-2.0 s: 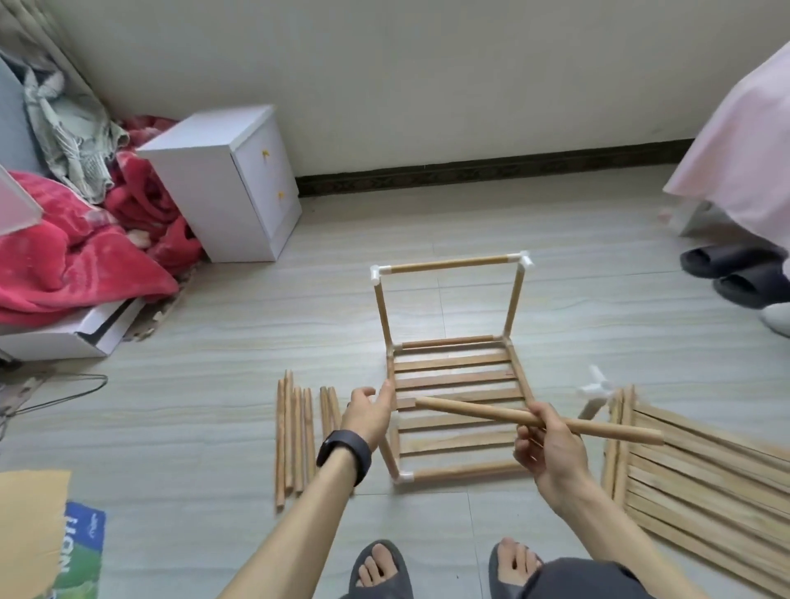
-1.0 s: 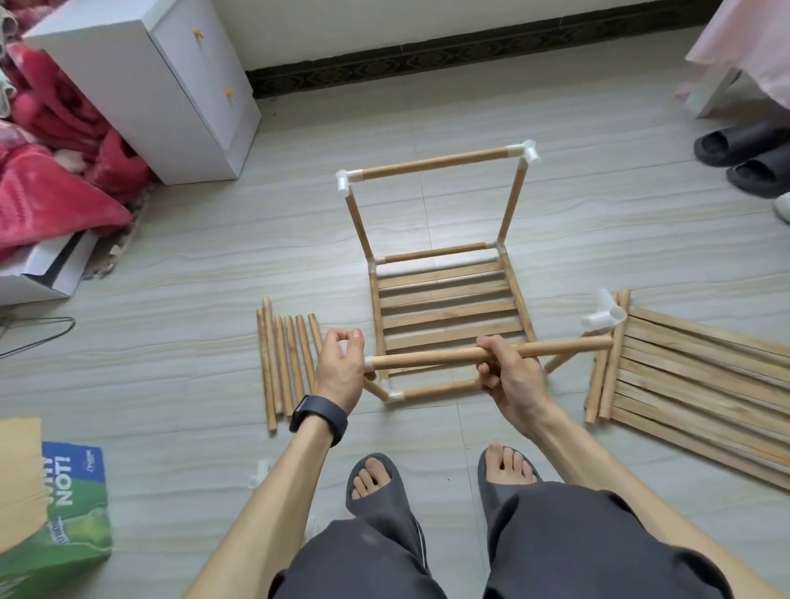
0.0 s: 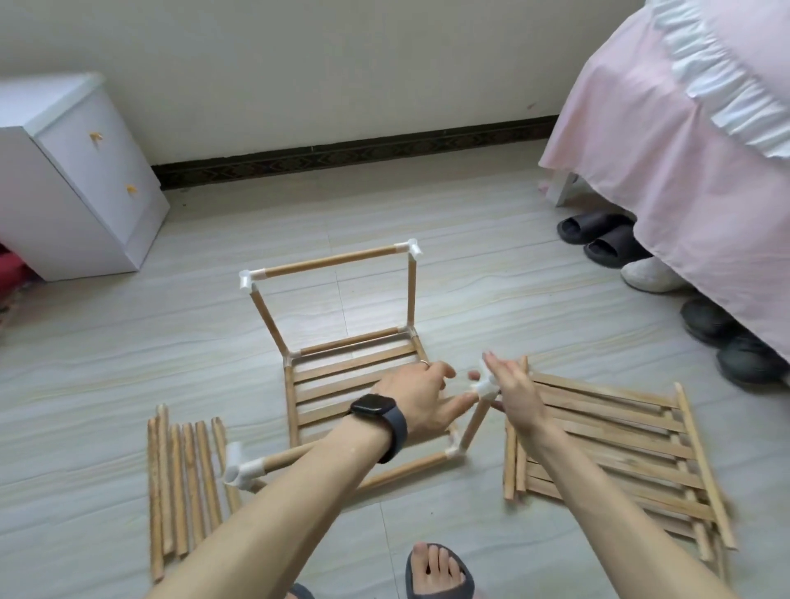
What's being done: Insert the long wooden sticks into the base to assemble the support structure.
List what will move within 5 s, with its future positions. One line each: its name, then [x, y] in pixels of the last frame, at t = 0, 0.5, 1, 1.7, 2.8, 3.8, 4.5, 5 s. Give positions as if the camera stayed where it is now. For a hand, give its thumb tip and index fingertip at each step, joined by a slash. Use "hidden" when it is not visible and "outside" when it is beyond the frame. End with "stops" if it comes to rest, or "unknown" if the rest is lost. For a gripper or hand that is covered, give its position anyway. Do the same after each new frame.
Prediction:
left hand: [477, 391]/[454, 372] [469, 401]/[460, 406] [385, 383]/[381, 379] [252, 434]/[264, 424] [292, 421]/[273, 447] [294, 429]/[275, 449] [252, 410]/[250, 390] [224, 446]/[247, 448]
right hand: [479, 355]/[472, 370] [475, 377]/[474, 408] [475, 373]/[461, 411] [461, 390]/[467, 410] [445, 371]/[449, 390] [447, 385]/[447, 398] [449, 368]/[453, 382] [373, 424]/[393, 428]

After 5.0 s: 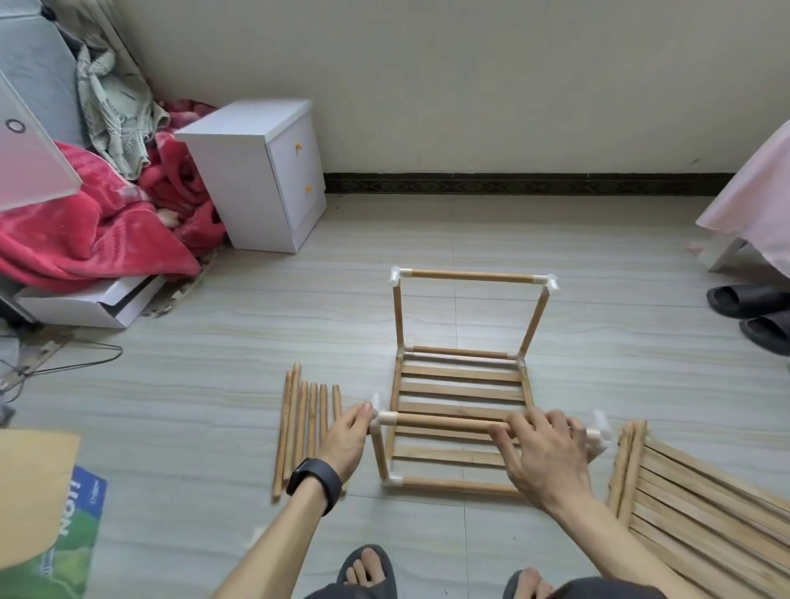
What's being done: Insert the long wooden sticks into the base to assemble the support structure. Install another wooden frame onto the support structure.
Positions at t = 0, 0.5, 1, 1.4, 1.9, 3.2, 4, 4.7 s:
slatted wooden shelf panel: [716, 513] [716, 513] [716, 513] [746, 535] outside [474, 212] [494, 298] [482, 324]
left hand: [367, 403]/[381, 412] [388, 392]/[377, 368] [559, 431]/[558, 407] [557, 439]/[556, 423] [553, 439]/[551, 422] [357, 274]/[384, 249] [378, 351]/[385, 351] [368, 377]/[386, 386]
right hand: [496, 425]/[508, 437] [542, 430]/[547, 413] [641, 564]/[641, 583] [605, 531]/[615, 546] [705, 530]/[700, 558] [599, 257]/[586, 281] [593, 346]/[581, 371] [577, 354]/[571, 381]

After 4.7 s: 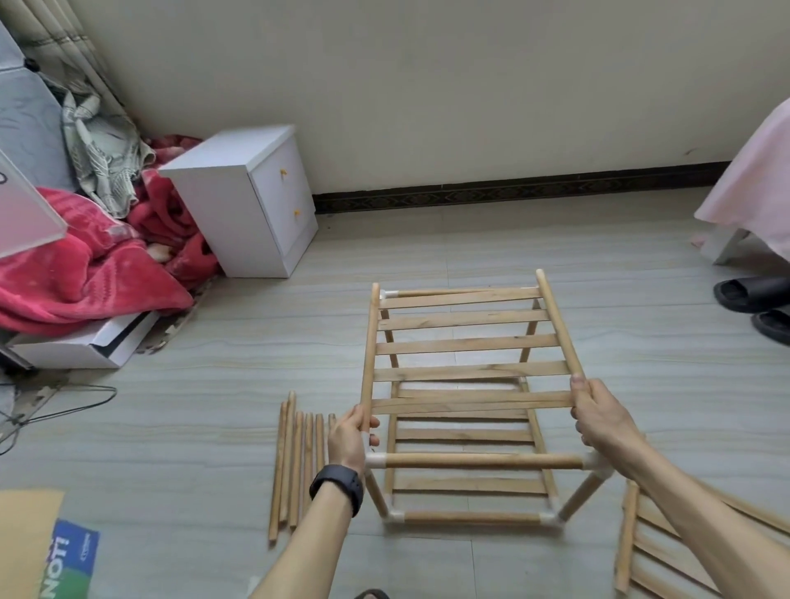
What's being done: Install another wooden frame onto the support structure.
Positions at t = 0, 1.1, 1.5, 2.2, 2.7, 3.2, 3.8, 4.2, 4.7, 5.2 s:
long wooden stick: [484, 461] [484, 461] [484, 461] [484, 461] [484, 461] [484, 461] [484, 461] [484, 461] [395, 409] [327, 382]
wooden rack base with white connectors: [467, 435] [467, 434] [470, 438] [477, 440] [463, 426] [469, 411] [463, 399] [463, 393] [459, 410] [432, 447]
slatted wooden shelf panel: [469, 346] [463, 366] [469, 368] [478, 367] [463, 353] [455, 347] [451, 335] [453, 336] [461, 350] [418, 370]
left hand: [355, 410]/[374, 418] [361, 411]/[362, 424] [359, 411]/[366, 417] [365, 398]/[377, 395] [338, 384]/[377, 400] [488, 447]/[472, 382] [534, 441]/[522, 393] [520, 433]/[513, 406] [455, 455]/[487, 428] [447, 431]/[461, 389]
right hand: [574, 371]/[571, 399] [590, 409]/[581, 437] [595, 419]/[581, 430] [579, 431]/[586, 417] [588, 393]/[577, 388] [590, 399]/[561, 390] [562, 390]/[543, 398] [551, 396]/[538, 405] [542, 416]/[553, 420] [525, 414]/[518, 442]

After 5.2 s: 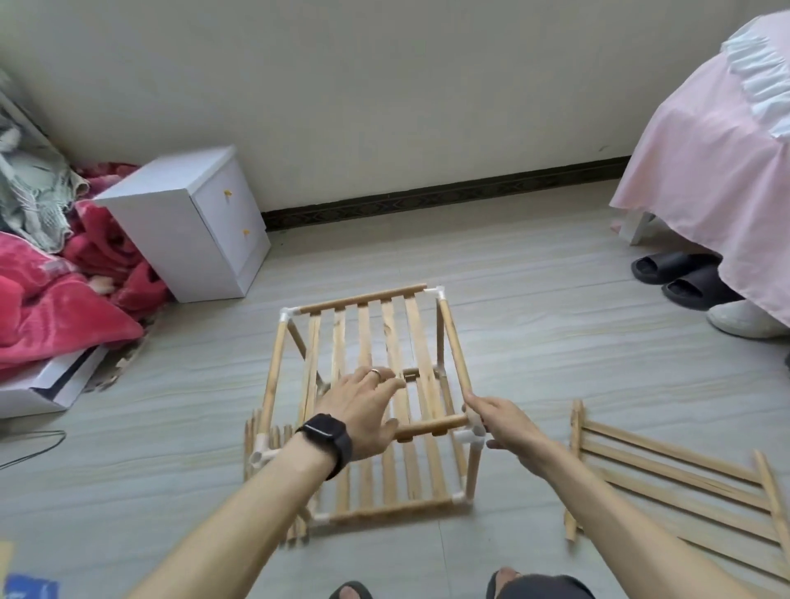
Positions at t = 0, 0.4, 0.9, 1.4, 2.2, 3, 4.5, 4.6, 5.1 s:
long wooden stick: [273, 380] [284, 395] [284, 395] [284, 395] [284, 395] [284, 395] [291, 355] [310, 336] [337, 296]
wooden rack base with white connectors: [385, 432] [388, 434] [388, 434] [388, 434] [388, 434] [388, 434] [389, 419] [403, 411] [399, 400]
slatted wooden shelf panel: [365, 364] [366, 373] [366, 385] [363, 387] [366, 386] [366, 387] [377, 368] [390, 365] [381, 347]
left hand: [395, 415]/[406, 376] [480, 453]/[452, 431] [485, 454]/[451, 439] [490, 463]/[450, 451] [486, 466]/[442, 469] [478, 462]/[452, 461] [401, 452]/[403, 440] [381, 457]/[392, 443] [411, 394]/[422, 378]
right hand: [464, 391]/[462, 418] [490, 410]/[475, 451] [495, 414]/[485, 448] [503, 421]/[482, 444] [512, 427]/[487, 462] [496, 422]/[476, 449] [463, 431]/[449, 460] [446, 446]/[438, 476] [522, 374]/[520, 385]

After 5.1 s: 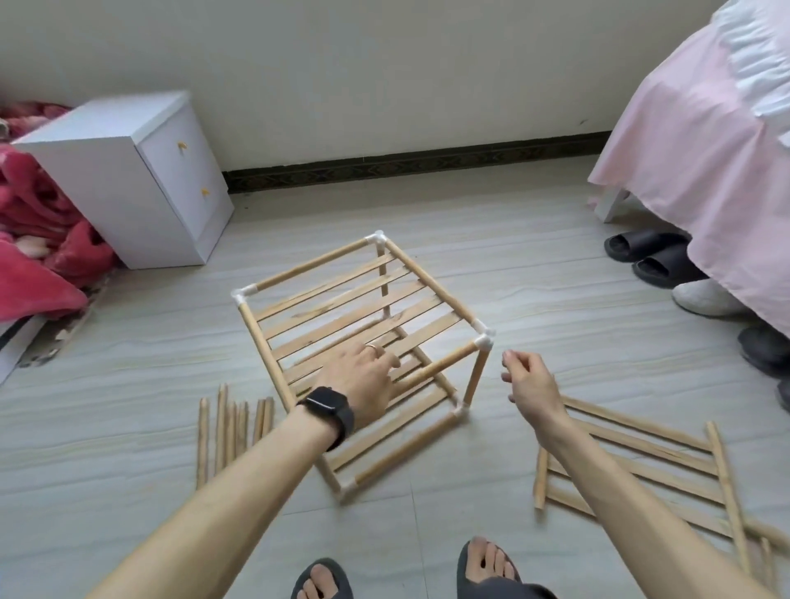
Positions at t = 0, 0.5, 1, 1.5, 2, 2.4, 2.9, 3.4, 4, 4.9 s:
long wooden stick: [310, 264] [340, 257] [406, 262] [405, 261] [416, 257] [416, 257] [416, 257] [411, 252] [391, 252] [391, 252]
wooden rack base with white connectors: [377, 377] [373, 372] [377, 379] [377, 375] [382, 370] [382, 370] [382, 370] [409, 373] [405, 394] [405, 394]
slatted wooden shelf panel: [358, 321] [355, 322] [374, 328] [374, 326] [382, 323] [384, 320] [382, 317] [411, 321] [404, 322] [401, 324]
left hand: [390, 371]/[402, 354] [425, 399]/[418, 393] [454, 461]/[418, 437] [444, 447]/[411, 437] [442, 443]/[411, 432] [447, 444]/[428, 388] [444, 429]/[425, 392] [349, 407]/[340, 361] [338, 411]/[334, 388] [342, 422]/[341, 382]
right hand: [505, 349]/[502, 360] [488, 365]/[471, 372] [450, 388]/[443, 428] [435, 379]/[437, 411] [433, 382]/[436, 417] [436, 377]/[433, 406] [437, 373]/[444, 412] [454, 379]/[477, 365] [444, 370]/[471, 375] [477, 370]/[479, 371]

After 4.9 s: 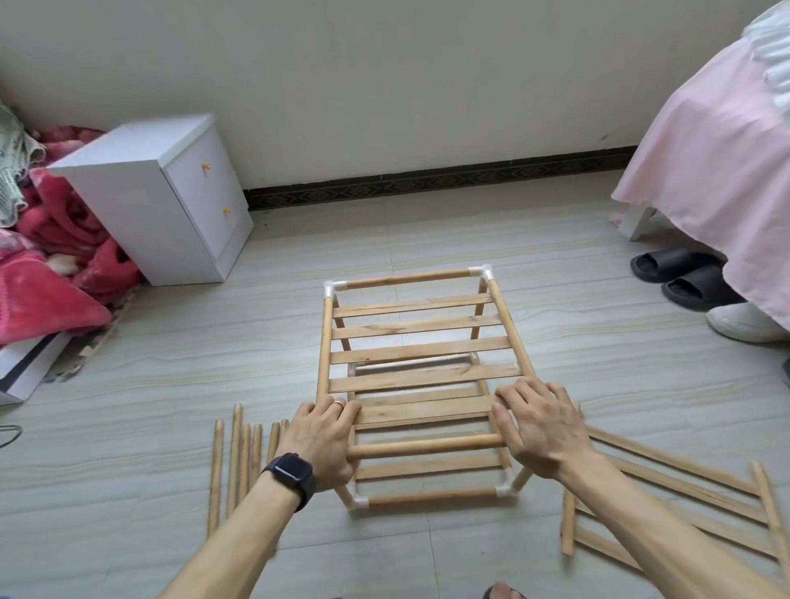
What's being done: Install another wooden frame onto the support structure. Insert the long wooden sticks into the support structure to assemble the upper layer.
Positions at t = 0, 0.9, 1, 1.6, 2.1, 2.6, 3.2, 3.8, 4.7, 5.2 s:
long wooden stick: [407, 279] [411, 298] [410, 299] [398, 315] stops
slatted wooden shelf panel: [420, 352] [425, 384] [425, 385] [420, 402] stops
short wooden stick: hidden hidden hidden hidden [246, 501] [253, 478] [259, 460] [191, 351] [377, 379] [380, 269]
left hand: [357, 455]/[356, 411] [333, 335]/[342, 306] [334, 336]/[343, 309] [352, 388]/[334, 341] [370, 438]/[347, 397] [277, 460]/[253, 431] [267, 515]/[271, 505] [231, 387]/[249, 386] [352, 373]/[352, 393] [338, 362]/[321, 363]
right hand: [500, 404]/[501, 404] [487, 329]/[480, 288] [487, 328]/[478, 290] [453, 397]/[465, 352] [402, 454]/[410, 400] [341, 441]/[350, 388] [302, 412]/[304, 385] [300, 447]/[310, 406] [383, 376]/[389, 364] [376, 267]/[378, 286]

